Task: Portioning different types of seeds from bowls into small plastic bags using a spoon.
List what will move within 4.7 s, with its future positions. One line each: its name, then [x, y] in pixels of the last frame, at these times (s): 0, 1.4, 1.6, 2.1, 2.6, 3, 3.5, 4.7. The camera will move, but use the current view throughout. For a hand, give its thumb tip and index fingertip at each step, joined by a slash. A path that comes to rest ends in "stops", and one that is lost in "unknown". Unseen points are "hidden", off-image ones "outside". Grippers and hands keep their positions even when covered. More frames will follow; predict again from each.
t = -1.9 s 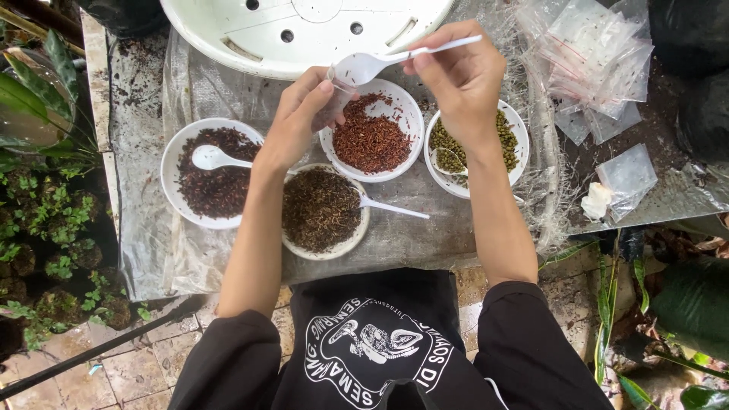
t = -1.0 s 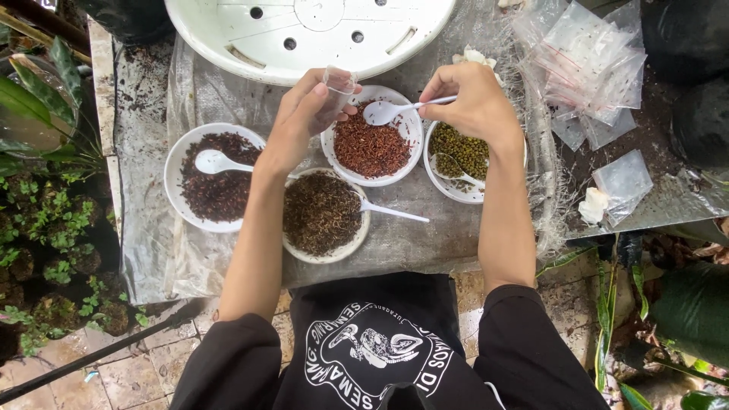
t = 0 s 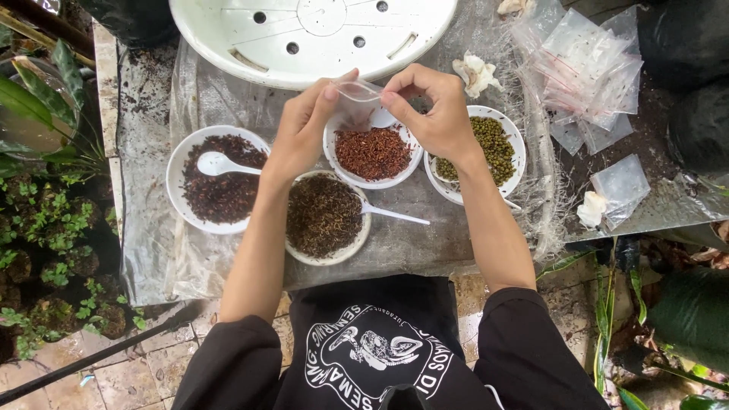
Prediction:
small clear zip bag: [355, 104] [357, 98] [357, 96] [362, 98] [365, 112] [366, 122] [369, 125] [370, 117]
left hand: [338, 93]/[365, 99] [349, 100]/[347, 69] [370, 129]/[367, 124] [372, 134]/[372, 126] [369, 125]/[369, 99] [367, 111]/[371, 114] [360, 113]/[367, 114] [355, 112]/[358, 112]
right hand: [382, 93]/[383, 96] [375, 104]/[374, 99] [376, 103]/[374, 97] [369, 130]/[370, 107] [376, 107]/[375, 106] [366, 112]/[365, 113] [380, 107]/[384, 111] [399, 95]/[395, 98]

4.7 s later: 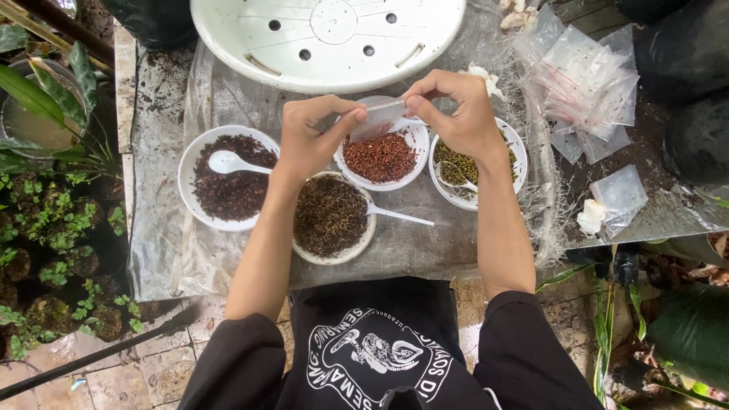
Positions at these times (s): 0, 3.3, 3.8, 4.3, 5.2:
small clear zip bag: hidden hidden hidden [412, 95] [358, 105]
left hand: [364, 112]/[367, 113] [382, 135]/[355, 81] [379, 118]/[371, 96] [377, 119]/[371, 73] [349, 87]/[353, 91]
right hand: [406, 98]/[402, 101] [571, 75]/[591, 89] unknown

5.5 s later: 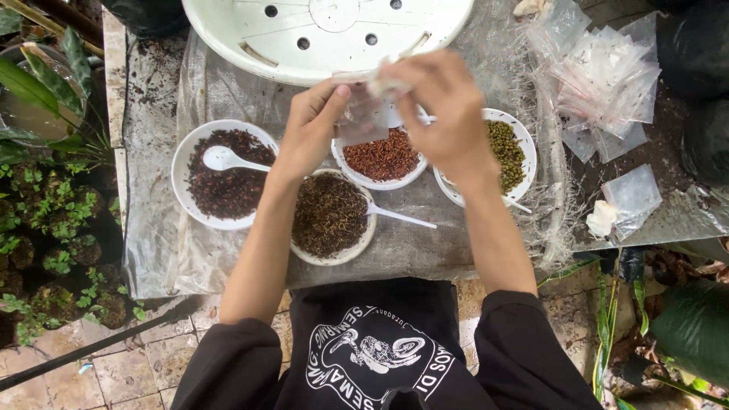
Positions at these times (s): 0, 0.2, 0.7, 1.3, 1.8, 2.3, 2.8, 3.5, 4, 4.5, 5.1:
small clear zip bag: [363, 110] [358, 115] [349, 90] [349, 108] [355, 105] [315, 93] [358, 103] [354, 104] [356, 105] [330, 93] [347, 101]
crumpled white tissue: [387, 83] [360, 81] [360, 98] [384, 97] [357, 96] [324, 109] [349, 123] [371, 139] [358, 116] [395, 118] [476, 80]
left hand: [348, 91]/[370, 84] [343, 86]/[371, 84] [331, 79]/[356, 72] [337, 82]/[353, 88] [337, 89]/[382, 77] [290, 71]/[328, 35] [336, 83]/[364, 45] [329, 81]/[366, 48] [344, 86]/[376, 59] [309, 71]/[337, 34] [339, 89]/[369, 69]
right hand: [398, 81]/[390, 69] [367, 94]/[352, 82] [352, 125]/[341, 126] [383, 95]/[380, 84] [366, 107]/[351, 103] [333, 144]/[322, 143] [346, 121]/[340, 114] [373, 142]/[367, 126] [357, 114]/[350, 105] [393, 112]/[387, 112] [475, 68]/[494, 36]

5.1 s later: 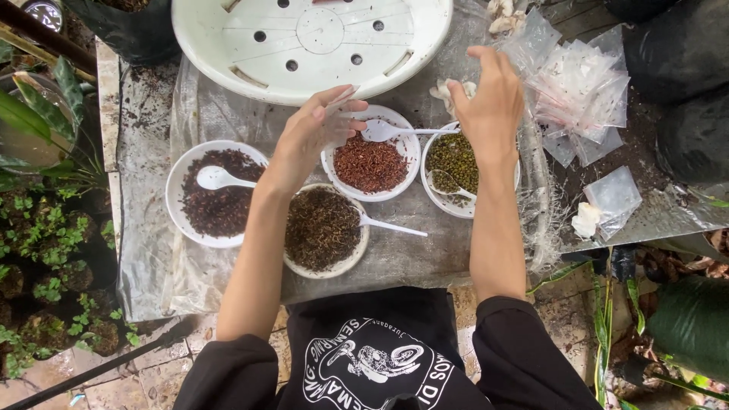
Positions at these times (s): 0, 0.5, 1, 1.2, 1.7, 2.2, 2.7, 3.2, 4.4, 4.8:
small clear zip bag: [334, 120] [348, 126] [354, 129] [348, 140] [352, 140] [357, 136] [347, 135] [357, 131] [361, 136] [367, 135]
left hand: [325, 109]/[353, 89] [341, 113]/[367, 103] [344, 119]/[376, 123] [344, 118]/[377, 129] [345, 118]/[375, 117] [348, 122]/[369, 118] [341, 122]/[370, 106] [348, 127]/[370, 103] [373, 136]/[379, 112] [386, 141]/[385, 114]
right hand: [455, 83]/[470, 53] [350, 135]/[351, 119] [356, 118]/[360, 109] [359, 117]/[360, 114] [354, 129]/[354, 117] [415, 372]/[450, 366] [360, 133]/[363, 128] [363, 120]/[365, 116] [356, 136]/[364, 139] [366, 140]/[372, 142]

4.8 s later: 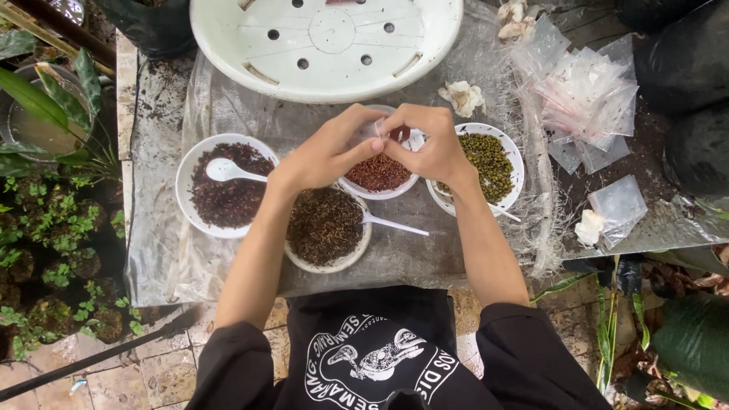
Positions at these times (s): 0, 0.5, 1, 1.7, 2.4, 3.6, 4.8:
white plastic spoon: [416, 136] [416, 136] [416, 136] [416, 136] hidden [410, 127] [417, 104]
small clear zip bag: [374, 132] [373, 131] [376, 124] [373, 125] [372, 129] [343, 116] [337, 107]
left hand: [392, 138]/[392, 112] [383, 149]/[382, 111] [384, 144]/[387, 105] [379, 147]/[380, 100] [376, 147]/[381, 106] [339, 110]/[357, 92] [323, 86]/[357, 78]
right hand: [372, 137]/[379, 139] [377, 146]/[383, 153] [382, 137]/[379, 137] [380, 138]/[380, 139] [382, 144]/[384, 144] [422, 131]/[431, 117] [428, 94]/[429, 98]

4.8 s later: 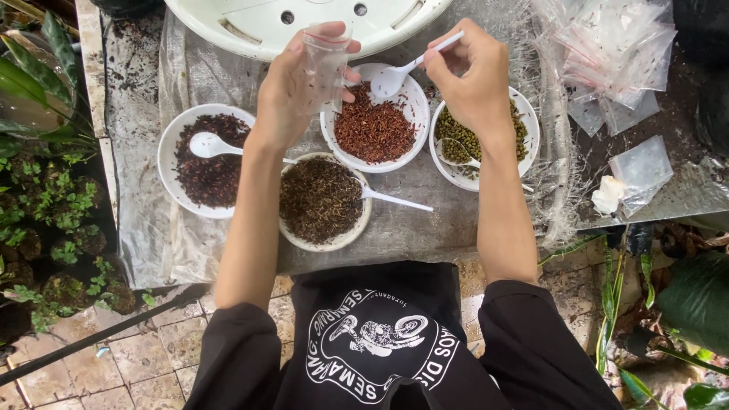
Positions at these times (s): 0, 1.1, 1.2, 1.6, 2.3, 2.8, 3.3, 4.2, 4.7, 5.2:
white plastic spoon: [411, 65] [422, 55] [426, 48] [409, 47] [397, 67] [424, 62] [409, 77] [404, 51] [390, 67] [430, 54]
small clear zip bag: [322, 71] [339, 84] [341, 84] [348, 88] [347, 92] [341, 86] stops
left hand: [304, 45]/[345, 34] [329, 76]/[356, 67] [331, 77]/[356, 68] [340, 81]/[360, 77] [340, 80]/[361, 78] [331, 74]/[355, 69] [334, 77]/[358, 72] stops
right hand: [428, 50]/[430, 54] [451, 32]/[450, 25] [458, 25]/[459, 19] [436, 34]/[447, 23] [418, 63]/[425, 55] [440, 49]/[442, 36] [421, 63]/[424, 52] [419, 45]/[432, 35] [410, 64]/[419, 51] [448, 40]/[454, 28]

